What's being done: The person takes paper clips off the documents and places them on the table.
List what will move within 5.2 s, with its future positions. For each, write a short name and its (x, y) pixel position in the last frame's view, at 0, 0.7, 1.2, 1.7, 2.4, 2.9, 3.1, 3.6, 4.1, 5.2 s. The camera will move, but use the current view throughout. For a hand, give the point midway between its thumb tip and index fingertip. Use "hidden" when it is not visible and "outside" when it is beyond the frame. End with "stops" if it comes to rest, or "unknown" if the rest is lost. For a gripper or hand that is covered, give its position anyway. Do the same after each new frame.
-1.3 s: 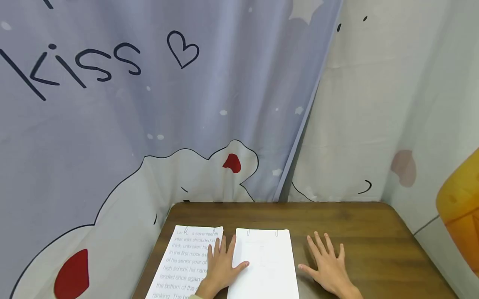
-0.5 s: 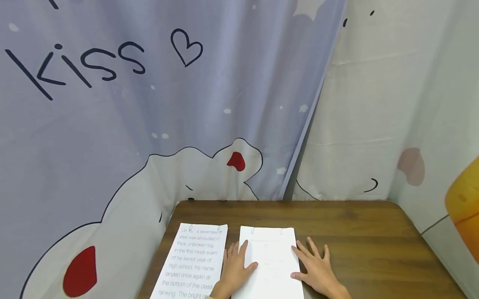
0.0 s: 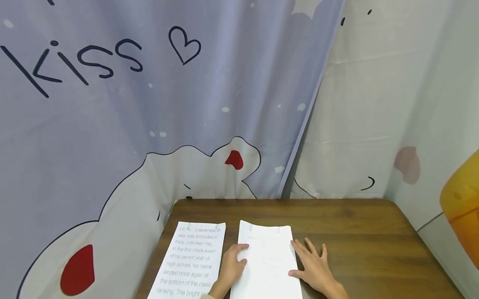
white document with faint small print: (266, 262) (269, 264) (272, 262) (274, 261) (277, 260) (277, 260) (276, 260) (278, 262) (276, 263) (272, 262)
blue paper clip: (278, 229) (282, 224) (286, 224) (289, 222) (292, 223) (292, 222) (292, 222) (293, 221) (298, 217) (309, 236)
right hand: (286, 255) (290, 222) (284, 218) (284, 221) (286, 221) (286, 220) (287, 220) (288, 218) (293, 215) (305, 232)

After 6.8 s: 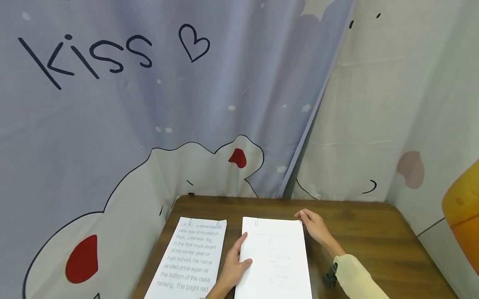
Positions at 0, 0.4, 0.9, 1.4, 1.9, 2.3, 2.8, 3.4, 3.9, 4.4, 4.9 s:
blue paper clip: (257, 222) (259, 222) (260, 223) (263, 223) (264, 224) (264, 224) (264, 223) (265, 219) (272, 214) (285, 211) (295, 214)
right hand: (295, 213) (278, 215) (267, 219) (261, 223) (260, 221) (260, 223) (261, 221) (262, 217) (268, 211) (280, 209) (290, 213)

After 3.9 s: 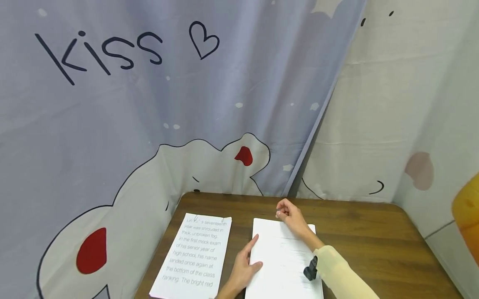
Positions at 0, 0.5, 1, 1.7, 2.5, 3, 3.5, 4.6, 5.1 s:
white document with faint small print: (284, 262) (282, 260) (278, 259) (277, 260) (277, 261) (275, 260) (274, 260) (270, 262) (270, 262)
blue paper clip: (278, 213) (290, 210) (300, 213) (312, 223) (317, 237) (317, 240) stops
left hand: (257, 247) (255, 244) (253, 243) (251, 243) (252, 244) (250, 243) (250, 243) (247, 241) (241, 244)
right hand: (274, 210) (286, 208) (295, 213) (308, 222) (313, 233) (313, 238) stops

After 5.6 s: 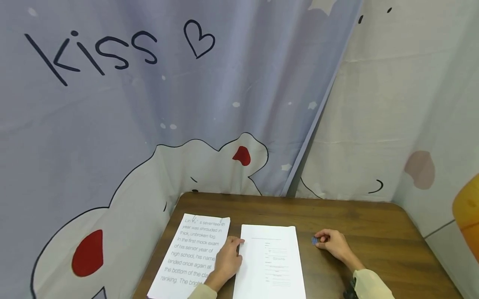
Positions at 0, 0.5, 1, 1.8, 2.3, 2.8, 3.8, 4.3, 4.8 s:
white document with large print: (192, 256) (192, 256) (192, 256) (192, 256) (193, 254) (196, 255) (204, 238) (224, 241) (247, 248)
green paper clip: (222, 220) (222, 220) (222, 220) (222, 220) (222, 220) (222, 220) (222, 196) (242, 196) (266, 204)
left hand: (240, 246) (224, 237) (201, 234) (188, 237) (186, 236) (185, 238) (184, 218) (202, 220) (224, 227)

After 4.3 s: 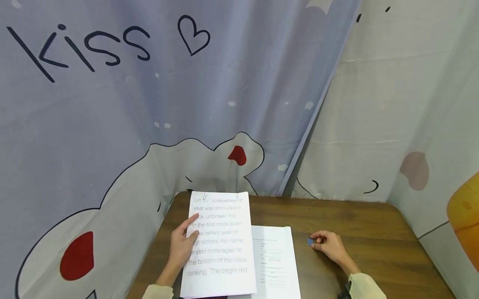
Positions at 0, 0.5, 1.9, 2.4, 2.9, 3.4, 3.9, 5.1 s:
white document with large print: (219, 243) (243, 250) (270, 256) stops
green paper clip: (237, 196) (262, 204) (292, 216) stops
left hand: (197, 221) (219, 228) (245, 238) stops
right hand: (307, 240) (307, 237) (290, 211) (286, 215) stops

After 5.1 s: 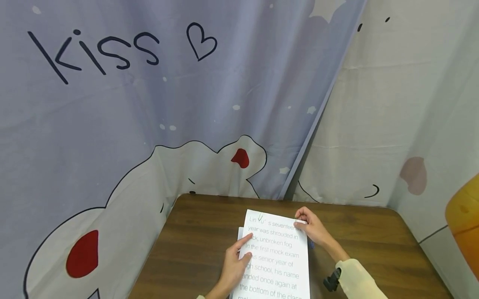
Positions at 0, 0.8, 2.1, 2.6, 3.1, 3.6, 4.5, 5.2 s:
green paper clip: (296, 221) (302, 216) (317, 232) (316, 243) stops
right hand: (292, 219) (298, 213) (312, 233) (313, 240) (312, 241) (312, 242) (310, 227) (302, 216)

